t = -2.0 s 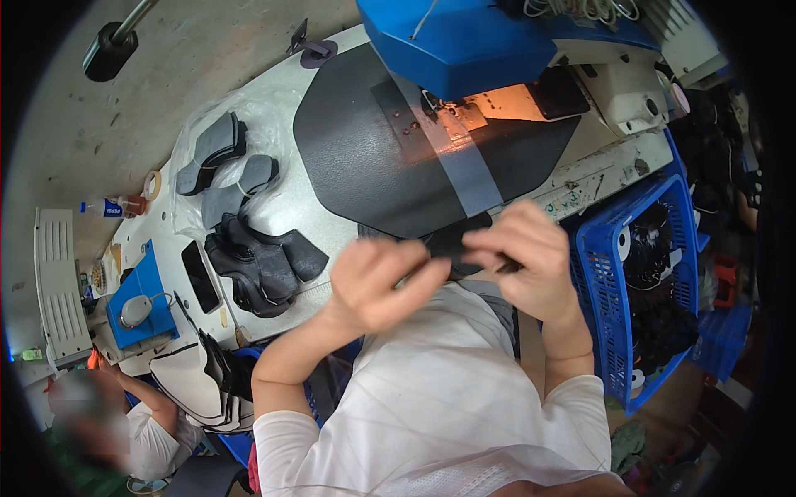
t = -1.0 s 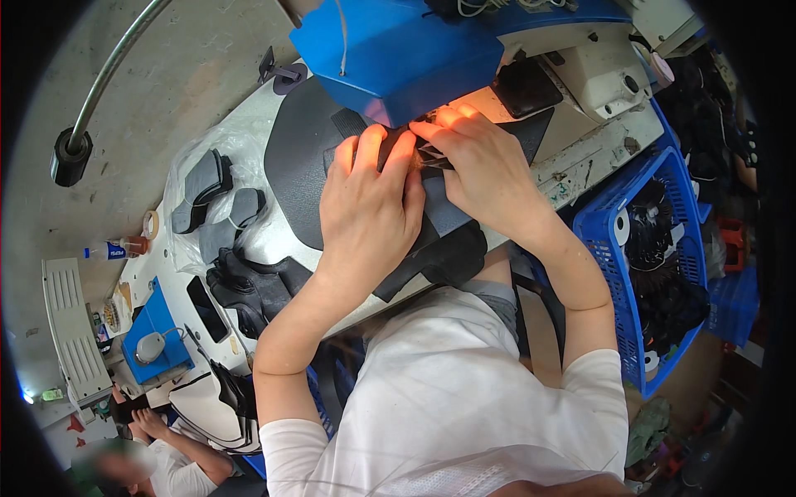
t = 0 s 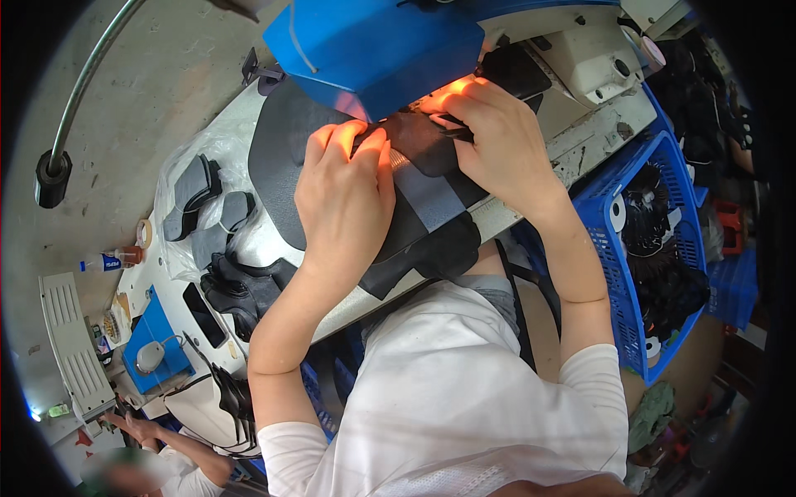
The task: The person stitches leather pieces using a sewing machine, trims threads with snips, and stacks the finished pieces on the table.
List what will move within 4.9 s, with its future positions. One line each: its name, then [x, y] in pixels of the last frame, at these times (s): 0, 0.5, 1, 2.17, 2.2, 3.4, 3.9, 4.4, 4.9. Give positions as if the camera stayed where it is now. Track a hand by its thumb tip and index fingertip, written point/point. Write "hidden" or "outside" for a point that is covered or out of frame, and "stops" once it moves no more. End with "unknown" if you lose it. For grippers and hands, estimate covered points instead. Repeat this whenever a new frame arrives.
black thread snips: [453, 130] [427, 162] [430, 164] [424, 152] [424, 152] [457, 161] [459, 159] [457, 124] [426, 147]
black leather piece: [400, 142] [353, 131] [340, 127] [316, 144] [316, 144] [347, 148] [354, 183] [425, 153] [335, 134]
left hand: [380, 155]/[377, 136] [367, 133]/[352, 113] [352, 138]/[325, 123] [365, 165]/[369, 140] [365, 165]/[369, 139] [372, 161]/[367, 131] [400, 166]/[372, 134] [412, 164]/[388, 137] [360, 134]/[341, 110]
right hand: [458, 130]/[439, 107] [434, 157]/[398, 132] [425, 163]/[402, 138] [405, 145]/[415, 131] [404, 144]/[415, 131] [438, 154]/[435, 139] [438, 154]/[437, 143] [451, 123]/[454, 114] [427, 165]/[427, 135]

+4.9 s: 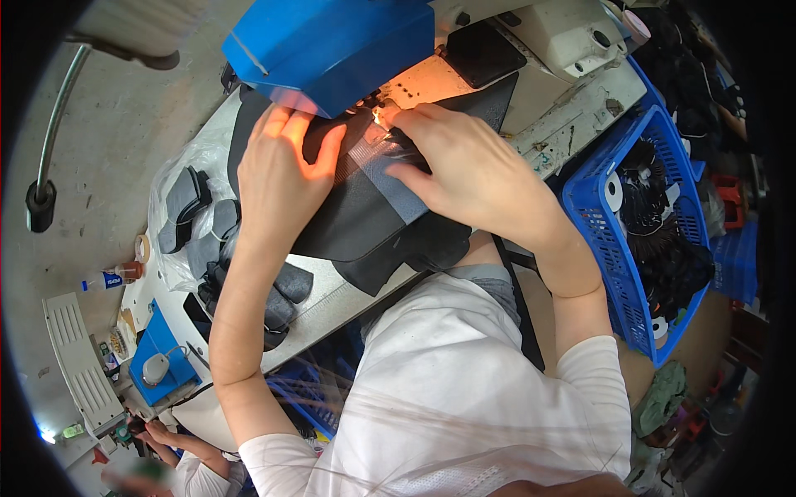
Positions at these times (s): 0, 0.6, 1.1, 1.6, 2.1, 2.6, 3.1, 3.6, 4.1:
black thread snips: [400, 138] [407, 217] [410, 273] [417, 235] [408, 165] [388, 146] [404, 123] [391, 153] [404, 163]
black leather piece: [305, 134] [280, 173] [287, 282] [260, 289] [260, 289] [260, 289] [260, 289] hidden hidden
black leather piece: [410, 250] [410, 250] [410, 250] [382, 265] [373, 162] [349, 138] [355, 129] [315, 130] [321, 167]
left hand: [335, 132]/[315, 110] [313, 188]/[283, 178] [306, 285]/[301, 269] [350, 263]/[352, 246] [374, 195]/[373, 156] [364, 163]/[363, 134] [336, 158]/[354, 126] [334, 127]/[325, 116] [348, 166]/[328, 162]
right hand: [403, 156]/[400, 126] [388, 157]/[374, 134] [417, 268]/[410, 258] [411, 241]/[418, 231] [398, 164]/[400, 142] [401, 138]/[388, 123] [411, 117]/[399, 102] [409, 152]/[368, 127] [393, 166]/[376, 137]

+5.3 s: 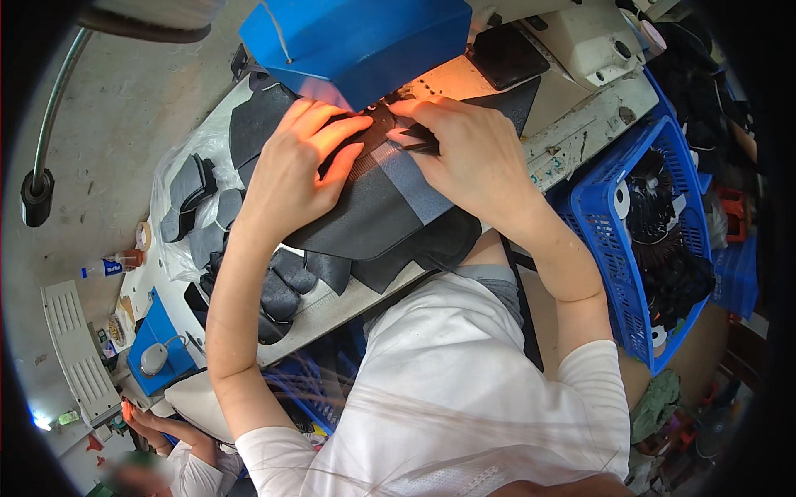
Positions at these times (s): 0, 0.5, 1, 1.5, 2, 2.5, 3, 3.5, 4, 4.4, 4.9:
black thread snips: [420, 142] [440, 147] [441, 149] [449, 145] [442, 120] [417, 137] [412, 216] [407, 280] [417, 233] [452, 230] [416, 159]
black leather piece: [305, 130] [296, 149] [333, 152] [409, 196] [418, 149] [323, 122] [301, 150] [256, 254] [246, 288] stops
black leather piece: [423, 248] [423, 248] [423, 248] [423, 248] [423, 248] [423, 248] [423, 248] [423, 248] [396, 260] [405, 215] [372, 145]
left hand: [350, 144]/[361, 119] [356, 139]/[355, 114] [367, 152]/[355, 117] [406, 159]/[369, 124] [391, 149]/[368, 118] [343, 117]/[325, 98] [314, 165]/[285, 154] [260, 249]/[256, 239] [370, 255]/[359, 239] [375, 232]/[389, 201] [383, 174]/[389, 135]
right hand: [405, 138]/[413, 120] [433, 147]/[423, 125] [427, 147]/[423, 130] [435, 144]/[433, 128] [429, 117]/[435, 102] [433, 156]/[425, 124] [397, 152]/[401, 129] [429, 280]/[417, 273] [413, 241]/[414, 226] [455, 214]/[441, 203] [438, 153]/[407, 119]

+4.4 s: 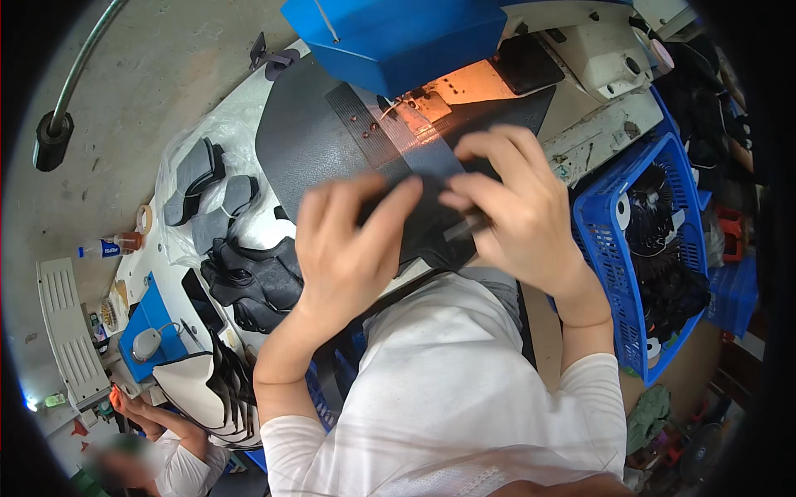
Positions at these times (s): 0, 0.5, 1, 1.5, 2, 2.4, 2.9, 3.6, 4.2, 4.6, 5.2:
black thread snips: [465, 224] [432, 155] [424, 133] [448, 117] [424, 144] [432, 152] [435, 150] [426, 138] [456, 154] stops
black leather piece: [423, 205] [393, 136] [386, 123] [394, 115] [361, 114] [326, 99] [348, 139] [318, 125] [301, 126] [340, 127] [411, 177]
left hand: [389, 222]/[407, 192] [400, 167]/[409, 129] [395, 152]/[398, 123] [387, 138]/[387, 115] [378, 114]/[365, 97] [359, 130]/[337, 117] [379, 99]/[365, 97] [377, 143]/[384, 119] [377, 134]/[379, 111] [381, 146]/[376, 114] [413, 158]/[382, 119]
right hand: [469, 209]/[457, 197] [453, 151]/[426, 115] [435, 132]/[425, 113] [462, 121]/[449, 97] [443, 148]/[410, 115] [438, 155]/[415, 124] [440, 151]/[419, 122] [431, 138]/[414, 113] [451, 150]/[439, 132] stops

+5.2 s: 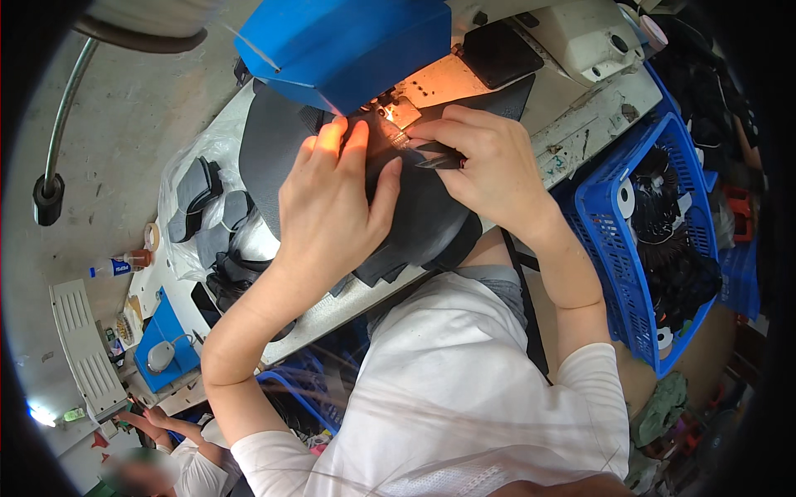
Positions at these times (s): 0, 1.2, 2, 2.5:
black thread snips: [439, 155] [403, 139] [410, 253] [423, 232]
black leather piece: [388, 186] [310, 134] [300, 279] [271, 278]
left hand: [391, 166]/[357, 128] [332, 136]/[307, 117] [300, 282]/[301, 260] [368, 254]/[368, 235]
right hand: [430, 154]/[419, 133] [437, 161]/[419, 127] [432, 249]/[428, 236] [420, 235]/[422, 220]

